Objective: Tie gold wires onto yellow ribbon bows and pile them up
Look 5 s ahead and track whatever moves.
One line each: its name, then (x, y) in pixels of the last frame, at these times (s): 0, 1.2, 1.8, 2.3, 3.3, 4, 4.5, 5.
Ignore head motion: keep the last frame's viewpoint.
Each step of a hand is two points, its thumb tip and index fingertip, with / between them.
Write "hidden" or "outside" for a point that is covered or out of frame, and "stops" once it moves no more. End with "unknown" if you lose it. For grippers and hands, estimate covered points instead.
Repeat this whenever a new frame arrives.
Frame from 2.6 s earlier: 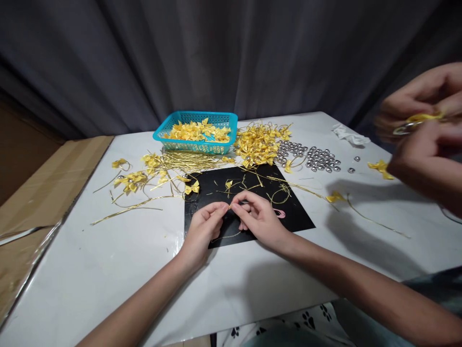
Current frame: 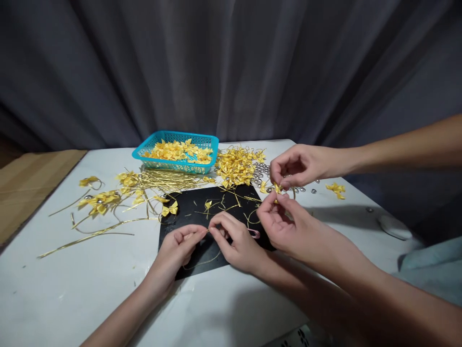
thin gold wire: (208, 229) (208, 224) (208, 223) (213, 224) (208, 231) (212, 233) (214, 232) (216, 234)
pink thread snips: (252, 233) hidden hidden hidden hidden hidden (235, 231) (243, 213)
left hand: (209, 227)/(208, 235) (207, 225)/(203, 234) (203, 225)/(201, 229) (209, 228)/(205, 237) (207, 229)/(204, 237) (213, 231)/(211, 240) stops

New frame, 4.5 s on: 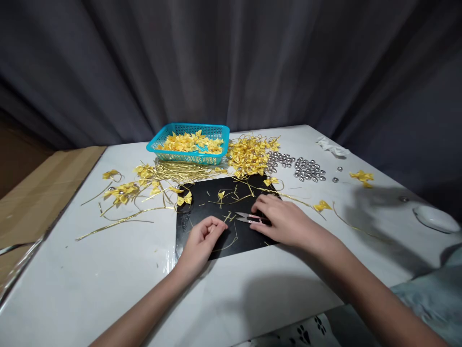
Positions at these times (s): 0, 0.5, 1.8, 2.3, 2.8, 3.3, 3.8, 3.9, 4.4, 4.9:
thin gold wire: (230, 221) (231, 223) (233, 232) (232, 230) (232, 229) (236, 223) (241, 213) (244, 208) (255, 204) (232, 223)
pink thread snips: (250, 220) (259, 202) (248, 213) (241, 212) stops
left hand: (229, 221)/(225, 232) (227, 220)/(226, 230) (231, 228)/(229, 236) (232, 232)/(232, 242) (231, 231)/(232, 237) (230, 230)/(231, 239) (227, 225)/(229, 232) (224, 223)/(226, 229) (218, 223)/(219, 229) (222, 229)/(221, 230)
right hand: (251, 220)/(254, 214) (258, 205)/(253, 208) (243, 217)/(245, 224) (232, 228)/(232, 232) (231, 227)/(235, 233) (241, 216)/(242, 220) (252, 202)/(254, 207) (261, 194)/(263, 198) (287, 189)/(287, 193) (244, 210)/(239, 201)

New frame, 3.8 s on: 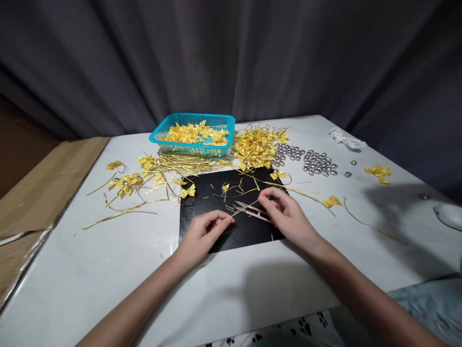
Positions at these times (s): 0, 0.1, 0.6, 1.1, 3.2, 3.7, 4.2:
thin gold wire: (246, 207) (250, 202) (261, 198) (236, 217) hidden hidden hidden
left hand: (231, 220)/(233, 226) (228, 217)/(230, 223) (222, 217)/(223, 223) (226, 224)/(225, 223) (214, 204)/(219, 182) (202, 126)/(201, 123) (211, 150)/(208, 152)
right hand: (258, 197)/(260, 202) (268, 188)/(270, 193) (296, 183)/(295, 188) (250, 205)/(244, 195) unknown

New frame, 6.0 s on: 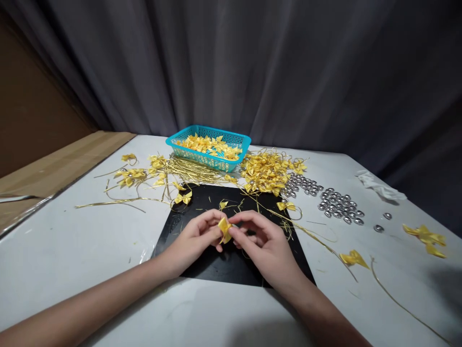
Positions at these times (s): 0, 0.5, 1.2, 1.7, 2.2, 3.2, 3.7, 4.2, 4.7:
thin gold wire: (241, 243) (242, 249) (234, 231) (244, 248) (228, 235) (238, 229) (238, 229) (232, 242) (231, 234)
yellow ribbon bow: (224, 228) (226, 230) (227, 239) (228, 226) (233, 228) (222, 213) (222, 214) (229, 221) (224, 214)
left hand: (231, 225)/(229, 227) (227, 223)/(227, 219) (222, 231)/(220, 238) (218, 223)/(217, 230) (222, 224)/(220, 232) (219, 216)/(218, 205) (220, 218)/(218, 203) (227, 227)/(226, 212) (222, 221)/(217, 208)
right hand: (231, 228)/(229, 224) (234, 229)/(233, 232) (236, 233)/(235, 240) (236, 221)/(240, 225) (228, 231)/(235, 239) (249, 237)/(249, 243) (248, 227)/(249, 233) (234, 233)/(235, 239) (238, 240)/(239, 245)

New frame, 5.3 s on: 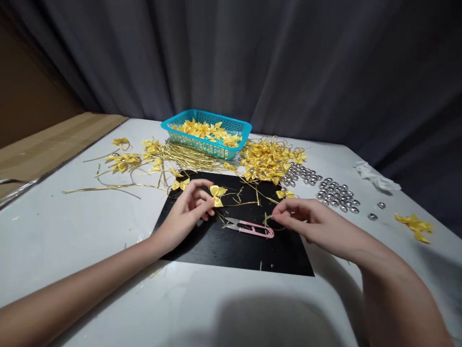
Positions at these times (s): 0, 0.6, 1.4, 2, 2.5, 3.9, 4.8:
thin gold wire: (269, 220) (248, 224) (246, 216) (255, 201) (251, 203) (229, 217) (237, 207)
yellow ribbon bow: (217, 196) (241, 217) (229, 201) (218, 190) (224, 199) (228, 206) (221, 205)
left hand: (219, 200)/(212, 188) (238, 239)/(245, 231) (226, 216)/(226, 219) (211, 200)/(210, 207) (220, 212)/(220, 219) (229, 220)/(228, 226) (223, 208)/(228, 196)
right hand: (274, 214)/(278, 224) (257, 213)/(251, 217) (262, 215)/(263, 222) (300, 198)/(303, 204) (288, 186)/(278, 189) (236, 225)/(226, 225) (250, 213)/(243, 211)

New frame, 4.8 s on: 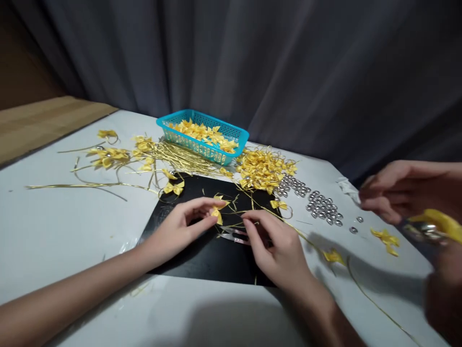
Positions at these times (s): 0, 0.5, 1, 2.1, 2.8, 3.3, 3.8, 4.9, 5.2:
thin gold wire: (234, 214) (226, 226) (225, 229) (234, 225) (237, 224) (238, 225) (237, 234) stops
yellow ribbon bow: (217, 211) (217, 214) (220, 229) (195, 245) (215, 238) (219, 225) (219, 225) (221, 234) (221, 235)
left hand: (221, 215)/(225, 202) (221, 220)/(225, 209) (224, 239)/(231, 224) (200, 239)/(183, 237) (215, 225)/(217, 236) (222, 231)/(227, 219) (222, 232)/(227, 220) (225, 243)/(231, 229) (224, 243)/(230, 230)
right hand: (248, 221)/(240, 219) (238, 221)/(233, 227) (222, 229)/(222, 233) (250, 211)/(250, 216) (249, 212)/(250, 216) (255, 227)/(250, 229) unknown

